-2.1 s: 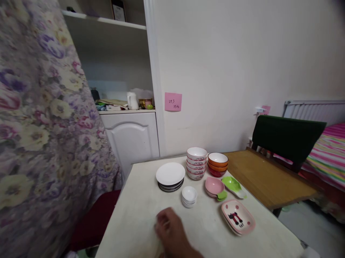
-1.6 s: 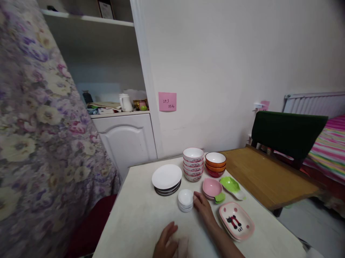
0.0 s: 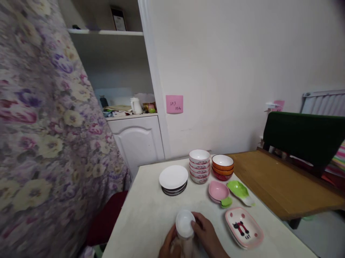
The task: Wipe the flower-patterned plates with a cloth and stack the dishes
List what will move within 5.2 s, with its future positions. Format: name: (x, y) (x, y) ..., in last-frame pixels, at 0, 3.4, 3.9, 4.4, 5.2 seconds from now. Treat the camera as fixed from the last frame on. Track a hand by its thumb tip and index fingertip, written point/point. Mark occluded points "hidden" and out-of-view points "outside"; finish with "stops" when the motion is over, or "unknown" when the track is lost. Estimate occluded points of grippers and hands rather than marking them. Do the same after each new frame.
stack of small white bowls: (185, 224) (166, 209) stops
white plate with red flowers: hidden outside (184, 249) outside outside
right hand: (191, 222)/(188, 217) outside (191, 243)/(182, 234) (212, 249)/(200, 246) (218, 240)/(201, 245)

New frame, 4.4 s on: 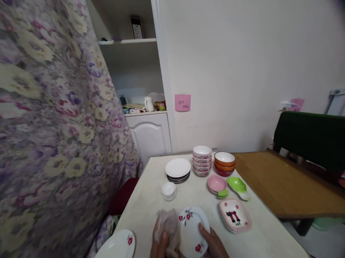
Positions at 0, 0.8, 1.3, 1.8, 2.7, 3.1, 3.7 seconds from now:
pale pinkish cloth: hidden (185, 223) (191, 224) (196, 223) (191, 245) (193, 241) (194, 246)
white plate with red flowers: (193, 231) (196, 232) (196, 231) (194, 232) (197, 225) stops
right hand: (201, 223)/(193, 222) (206, 217)/(193, 220) (207, 217)/(194, 220) (207, 217)/(196, 221) (202, 231)/(196, 225) stops

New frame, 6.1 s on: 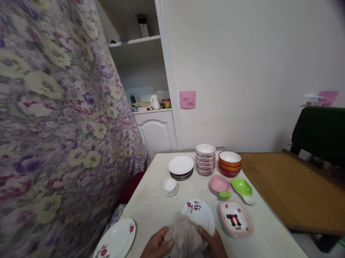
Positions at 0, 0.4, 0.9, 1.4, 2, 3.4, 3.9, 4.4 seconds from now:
pale pinkish cloth: (184, 237) (168, 218) (195, 215) (192, 217) (188, 222) (182, 223) stops
white plate with red flowers: (198, 219) (194, 225) (196, 226) (199, 224) (200, 222) (194, 228) (195, 226) (194, 224)
left hand: (173, 239)/(176, 237) (174, 232)/(174, 221) (198, 224)/(199, 210) (199, 236)/(198, 221) (190, 221)/(189, 219) (183, 221)/(184, 214) (185, 221)/(185, 217) (183, 220)/(183, 219)
right hand: (200, 230)/(196, 221) (203, 222)/(196, 217) (207, 218)/(196, 215) unknown

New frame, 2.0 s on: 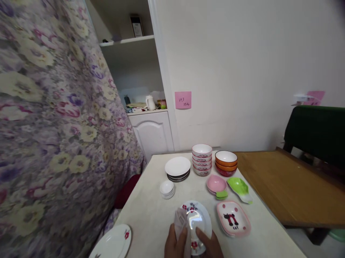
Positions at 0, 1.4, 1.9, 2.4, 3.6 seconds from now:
pale pinkish cloth: (182, 228) (175, 229) (175, 227) (174, 229) (158, 227)
white plate with red flowers: (194, 227) (187, 234) (188, 231) (187, 230) (188, 221)
left hand: (184, 227)/(183, 224) (176, 227)/(177, 219) (178, 227)/(178, 222) (176, 226)/(177, 225) (158, 223)/(160, 221)
right hand: (197, 228)/(194, 225) (191, 243)/(187, 230) (192, 239)/(188, 231) (194, 233)/(191, 223) (196, 219)/(195, 209)

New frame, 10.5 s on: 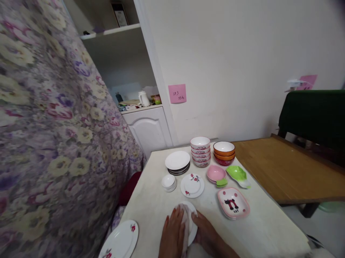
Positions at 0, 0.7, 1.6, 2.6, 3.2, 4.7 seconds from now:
pale pinkish cloth: (183, 222) (174, 229) (170, 231) (172, 230) stops
white plate with red flowers: (184, 224) (186, 225) (185, 231) (187, 228) (187, 229) (188, 232)
left hand: (181, 226)/(184, 211) (172, 216)/(171, 210) (173, 221)/(174, 216) (173, 219)/(172, 215) (174, 219)/(172, 214) (179, 222)/(178, 221)
right hand: (193, 215)/(185, 209) (192, 220)/(188, 207) (190, 237)/(182, 215) (190, 236)/(184, 221) (191, 233)/(184, 217) (193, 218)/(190, 215)

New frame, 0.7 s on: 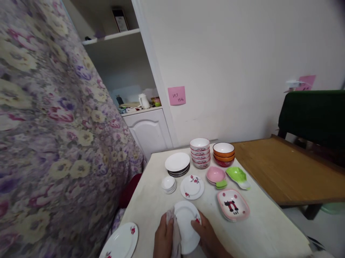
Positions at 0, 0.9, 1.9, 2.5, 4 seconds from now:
white plate with red flowers: (185, 226) (184, 233) (187, 230) (187, 231) (187, 234)
left hand: (172, 217)/(171, 212) (173, 222)/(174, 218) (172, 221)/(172, 217) (174, 221)/(172, 215) (179, 224)/(178, 222)
right hand: (191, 221)/(188, 208) (189, 239)/(182, 216) (190, 238)/(183, 223) (190, 235)/(184, 219) (192, 220)/(190, 216)

